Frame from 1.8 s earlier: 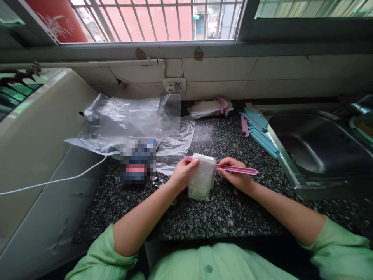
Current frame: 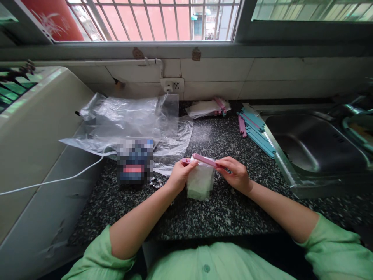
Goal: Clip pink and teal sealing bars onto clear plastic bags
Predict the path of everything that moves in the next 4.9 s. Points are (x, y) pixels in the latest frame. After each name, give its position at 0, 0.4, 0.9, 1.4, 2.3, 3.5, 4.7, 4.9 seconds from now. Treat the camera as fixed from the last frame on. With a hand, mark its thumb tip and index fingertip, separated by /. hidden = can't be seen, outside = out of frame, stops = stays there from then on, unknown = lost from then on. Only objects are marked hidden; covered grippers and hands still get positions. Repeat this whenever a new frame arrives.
small folded clear plastic bag: (200, 179) (201, 178) (204, 180) (208, 182) (206, 174) (200, 170) (204, 107) (202, 106)
pink sealing bar: (205, 161) (204, 161) (206, 164) (210, 166) (207, 160) (200, 156) (213, 105) (211, 105)
left hand: (200, 161)/(196, 164) (201, 164)/(200, 162) (202, 164)/(198, 165) (201, 168)/(200, 167) (206, 172)/(204, 173) (201, 156)/(198, 157) (200, 119)/(197, 109) (202, 120)/(201, 112)
right hand: (218, 168)/(213, 164) (218, 167)/(212, 163) (217, 169)/(216, 163) (220, 169)/(221, 170) (219, 164)/(223, 167) (211, 161)/(210, 156) (212, 109)/(216, 109) (212, 111)/(214, 112)

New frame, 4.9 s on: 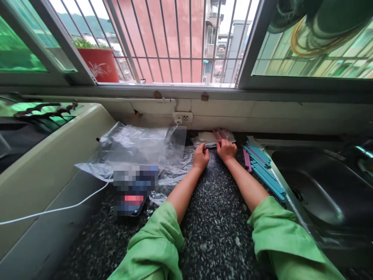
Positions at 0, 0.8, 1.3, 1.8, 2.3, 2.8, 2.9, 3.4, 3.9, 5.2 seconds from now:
large clear zip bag: (145, 144) (143, 147) (144, 149) (162, 158) (212, 198) (219, 225) (217, 228) (202, 207) (200, 195) (205, 195)
left hand: (207, 151)/(207, 143) (117, 154)/(111, 149) (120, 152)/(115, 149) (145, 176)/(143, 177) (176, 239)/(182, 211) (193, 192)/(193, 196) (195, 194)/(192, 197) (174, 185)/(175, 185) (170, 182)/(170, 182) (187, 213)/(190, 214)
right hand: (218, 143)/(219, 143) (160, 151)/(163, 150) (164, 149)/(165, 149) (193, 144)/(193, 144) (246, 178)/(241, 174) (242, 191)/(239, 191) (239, 193)/(238, 193) (239, 185)/(240, 187) (232, 200)/(231, 199) (225, 216)/(224, 207)

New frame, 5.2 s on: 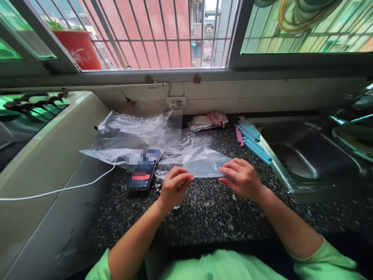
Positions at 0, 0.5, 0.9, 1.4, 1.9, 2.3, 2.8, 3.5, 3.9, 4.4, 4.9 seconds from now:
left hand: (190, 178)/(193, 177) (194, 178)/(193, 181) (196, 180)/(196, 181) (195, 180)/(196, 182) (191, 177)/(193, 177) (186, 173)/(189, 175) (192, 176)/(193, 176) (196, 179)/(197, 181) stops
right hand: (221, 176)/(220, 171) (215, 179)/(215, 180) (215, 178)/(214, 181) (212, 179)/(213, 181) (217, 177)/(217, 179) (227, 173)/(226, 174) (226, 172)/(228, 176) (219, 179)/(218, 178) (218, 177)/(219, 179) (216, 177)/(215, 180) (216, 177)/(214, 180)

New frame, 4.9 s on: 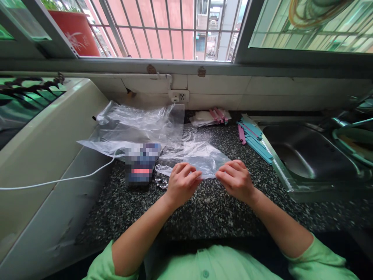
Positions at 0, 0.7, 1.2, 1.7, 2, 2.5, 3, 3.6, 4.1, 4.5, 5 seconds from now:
large clear zip bag: (205, 162) (212, 161) (214, 153) (205, 158) (206, 153) (206, 151) (207, 154) (219, 176) (213, 188) (207, 183) (213, 195)
left hand: (201, 176)/(201, 175) (186, 165)/(181, 152) (190, 164)/(188, 166) (176, 156)/(171, 147) (179, 160)/(181, 155) (178, 161)/(180, 161) (181, 164)/(183, 166) (215, 194)/(210, 185) (208, 163)/(206, 166) (198, 157)/(198, 159) (204, 162)/(204, 165)
right hand: (219, 174)/(216, 177) (241, 164)/(239, 165) (248, 145)/(248, 147) (233, 158)/(234, 151) (234, 158)/(231, 152) (237, 155)/(232, 154) (239, 153)/(235, 152) (239, 155)/(233, 151) (231, 159)/(226, 149) (216, 170)/(218, 175) (219, 164)/(220, 169)

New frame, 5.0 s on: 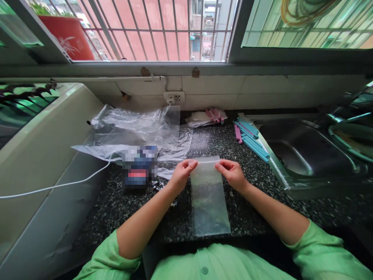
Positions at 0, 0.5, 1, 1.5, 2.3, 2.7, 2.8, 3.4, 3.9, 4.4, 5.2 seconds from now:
large clear zip bag: (209, 196) (205, 189) (193, 173) (189, 167) (194, 188) (194, 188) (194, 188) (196, 195) (196, 200) (196, 199) (193, 195)
teal sealing bar: (255, 149) (255, 149) (255, 149) (255, 149) (255, 148) (254, 150) (254, 150) (219, 154) (203, 163) (204, 164) (200, 163)
left hand: (199, 163)/(199, 166) (193, 159)/(192, 161) (183, 152)/(181, 152) (175, 147)/(176, 148) (189, 160)/(188, 161) (190, 161)/(189, 161) (191, 161)/(189, 161) (197, 163)/(191, 167) (198, 169)/(198, 169) (199, 169)/(198, 170) (195, 161)/(189, 167)
right hand: (214, 165)/(215, 170) (211, 170)/(213, 175) (209, 183)/(213, 187) (210, 185)/(212, 190) (256, 153)/(259, 152) (254, 155)/(258, 155) (255, 154)/(258, 155) (225, 159)/(226, 159) (216, 167)/(215, 166) (216, 168)/(214, 167) (215, 169)/(216, 163)

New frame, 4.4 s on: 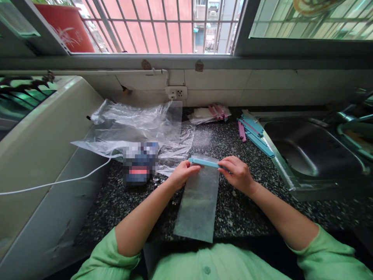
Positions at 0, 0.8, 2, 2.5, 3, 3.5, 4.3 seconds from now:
large clear zip bag: (199, 198) (195, 194) (194, 193) (195, 191) (195, 190) (193, 189) (203, 187)
teal sealing bar: (207, 163) (203, 162) (204, 160) (206, 158) (224, 155) (226, 156) (227, 157)
left hand: (202, 168)/(200, 168) (198, 159)/(191, 165) (189, 152)/(192, 162) (189, 151)/(192, 162) (187, 151)/(189, 161) (186, 150)/(190, 160) (202, 165)/(204, 162)
right hand: (219, 167)/(217, 166) (218, 168)/(219, 161) (222, 164)/(217, 161) (224, 161)/(222, 160) (226, 156)/(227, 154) stops

